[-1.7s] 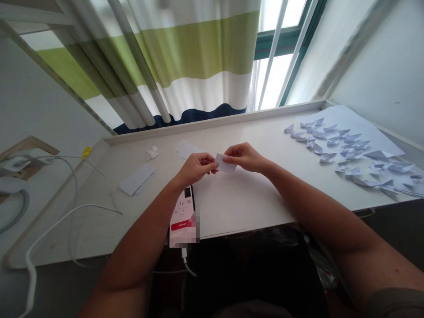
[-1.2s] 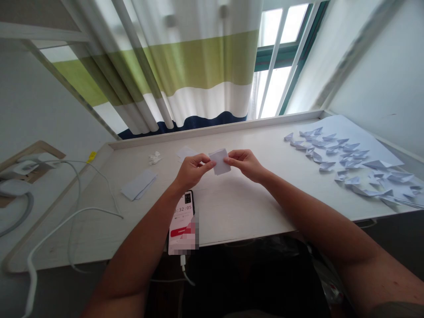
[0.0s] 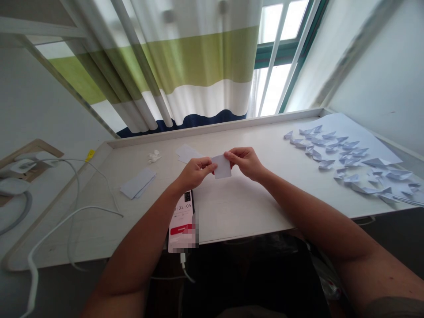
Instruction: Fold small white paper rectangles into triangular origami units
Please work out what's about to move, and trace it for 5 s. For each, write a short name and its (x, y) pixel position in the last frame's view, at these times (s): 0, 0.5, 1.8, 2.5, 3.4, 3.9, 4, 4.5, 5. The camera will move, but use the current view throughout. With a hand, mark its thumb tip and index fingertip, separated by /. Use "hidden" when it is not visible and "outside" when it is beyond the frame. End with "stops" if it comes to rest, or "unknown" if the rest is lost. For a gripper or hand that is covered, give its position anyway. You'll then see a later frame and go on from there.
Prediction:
small white origami paper: (221, 167) (218, 160) (220, 166) (217, 160) (215, 160) (215, 161) (216, 159) (219, 167) (213, 157)
left hand: (219, 165)/(215, 173) (220, 162)/(214, 170) (218, 168)/(217, 156) (219, 163)/(216, 167) (219, 161)/(215, 168) (219, 162)/(215, 170) (219, 164)/(215, 169) (221, 168)/(216, 175) (215, 159)/(211, 156)
right hand: (223, 153)/(223, 161) (221, 157)/(222, 167) (221, 158)/(216, 161) (219, 161)/(218, 164) (214, 166)/(222, 176) (216, 165)/(222, 179) (216, 164)/(219, 178) (220, 157)/(221, 169) (215, 170)/(211, 147)

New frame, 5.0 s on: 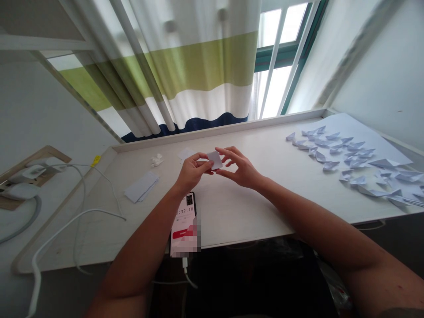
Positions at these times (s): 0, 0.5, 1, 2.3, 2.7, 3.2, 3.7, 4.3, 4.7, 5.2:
small white origami paper: (215, 161) (214, 163) (217, 166) (225, 170) (224, 169) (220, 160) (220, 159) (222, 161) stops
left hand: (216, 162)/(213, 159) (220, 170)/(215, 158) (218, 164)/(219, 166) (224, 168)/(223, 171) (223, 167)/(222, 169) (220, 162)/(219, 163) (218, 165)/(215, 162) (224, 170)/(222, 166) (225, 170)/(222, 168) (223, 168)/(219, 168)
right hand: (216, 173)/(212, 151) (220, 167)/(220, 168) (218, 166)/(219, 162) (227, 151)/(225, 169) (221, 161)/(224, 168) (217, 166)/(217, 166) (220, 172)/(216, 164) (218, 164)/(221, 165) (217, 165)/(226, 160) (219, 162)/(227, 169)

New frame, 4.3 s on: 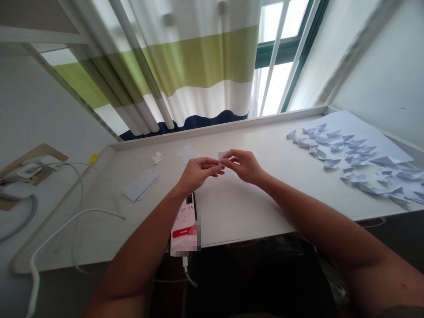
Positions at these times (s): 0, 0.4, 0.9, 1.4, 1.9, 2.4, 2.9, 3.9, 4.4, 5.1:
small white origami paper: (222, 159) (223, 160) (223, 160) (219, 157) (219, 163) (217, 161) (219, 158) (217, 159) (215, 158) (217, 167)
left hand: (225, 168)/(222, 164) (226, 168)/(223, 166) (224, 166)/(219, 166) (220, 161)/(214, 162) (223, 167)/(225, 163) (221, 161)/(227, 167) (222, 164)/(222, 160) (214, 163)/(219, 156) (217, 158)/(215, 153) (219, 160)/(219, 165)
right hand: (219, 162)/(221, 163) (218, 163)/(226, 157) (219, 159)/(228, 167) (218, 162)/(219, 168) (216, 169)/(222, 168) (217, 167)/(222, 166) (221, 157)/(226, 156) (221, 160)/(222, 162) (221, 162)/(220, 156) (217, 166)/(222, 168)

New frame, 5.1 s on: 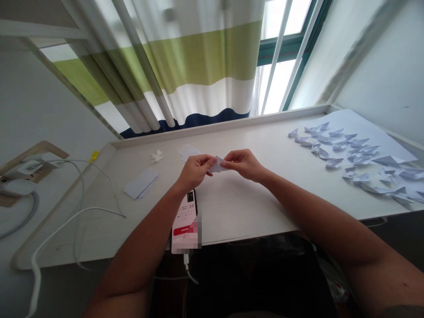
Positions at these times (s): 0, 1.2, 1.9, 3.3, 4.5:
left hand: (221, 158)/(220, 164) (223, 164)/(221, 172) (224, 165)/(222, 173) (224, 165)/(215, 161) (225, 165)/(221, 166)
right hand: (219, 165)/(223, 167) (221, 168)/(224, 169) (219, 172)/(228, 170) (220, 163)/(225, 166) (220, 159)/(222, 155)

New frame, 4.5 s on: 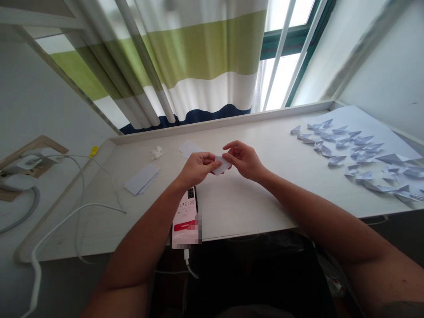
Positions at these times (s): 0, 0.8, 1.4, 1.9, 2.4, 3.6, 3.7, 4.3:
small white origami paper: (221, 164) (221, 159) (218, 151) (220, 150) (219, 150) (218, 158) (218, 155) (219, 153)
left hand: (226, 162)/(221, 163) (221, 157)/(220, 154) (217, 152)/(215, 145) (219, 154)/(215, 153) (219, 155)/(211, 156) (225, 159)/(216, 155) (222, 157)/(215, 156) (221, 158)/(214, 152)
right hand: (221, 156)/(223, 152) (217, 159)/(224, 162) (222, 157)/(217, 153) (223, 152)/(224, 153) (222, 154)/(227, 155) (220, 158)/(225, 149) (222, 155)/(225, 146) (223, 155)/(222, 146)

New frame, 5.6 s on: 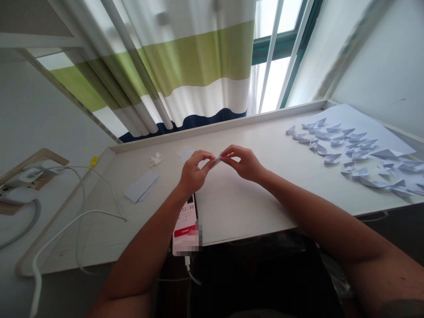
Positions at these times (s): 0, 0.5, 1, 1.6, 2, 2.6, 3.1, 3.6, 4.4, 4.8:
small white origami paper: (218, 159) (218, 161) (211, 162) (215, 152) (216, 150) (214, 152) (217, 152) (219, 152) (217, 159) (219, 160)
left hand: (218, 160)/(216, 161) (221, 163)/(219, 162) (220, 161)/(213, 156) (211, 156)/(203, 155) (211, 156)/(209, 152) (211, 155)/(206, 152) (216, 161)/(212, 158) (215, 161)/(214, 161) (220, 169)/(219, 156) (215, 162)/(216, 154)
right hand: (219, 159)/(220, 160) (218, 163)/(219, 165) (217, 162)/(217, 162) (222, 154)/(225, 155) (223, 152)/(225, 154) (221, 156)/(222, 157) (223, 152)/(225, 155) (223, 151)/(229, 156) (215, 165)/(219, 165) (215, 162)/(219, 162)

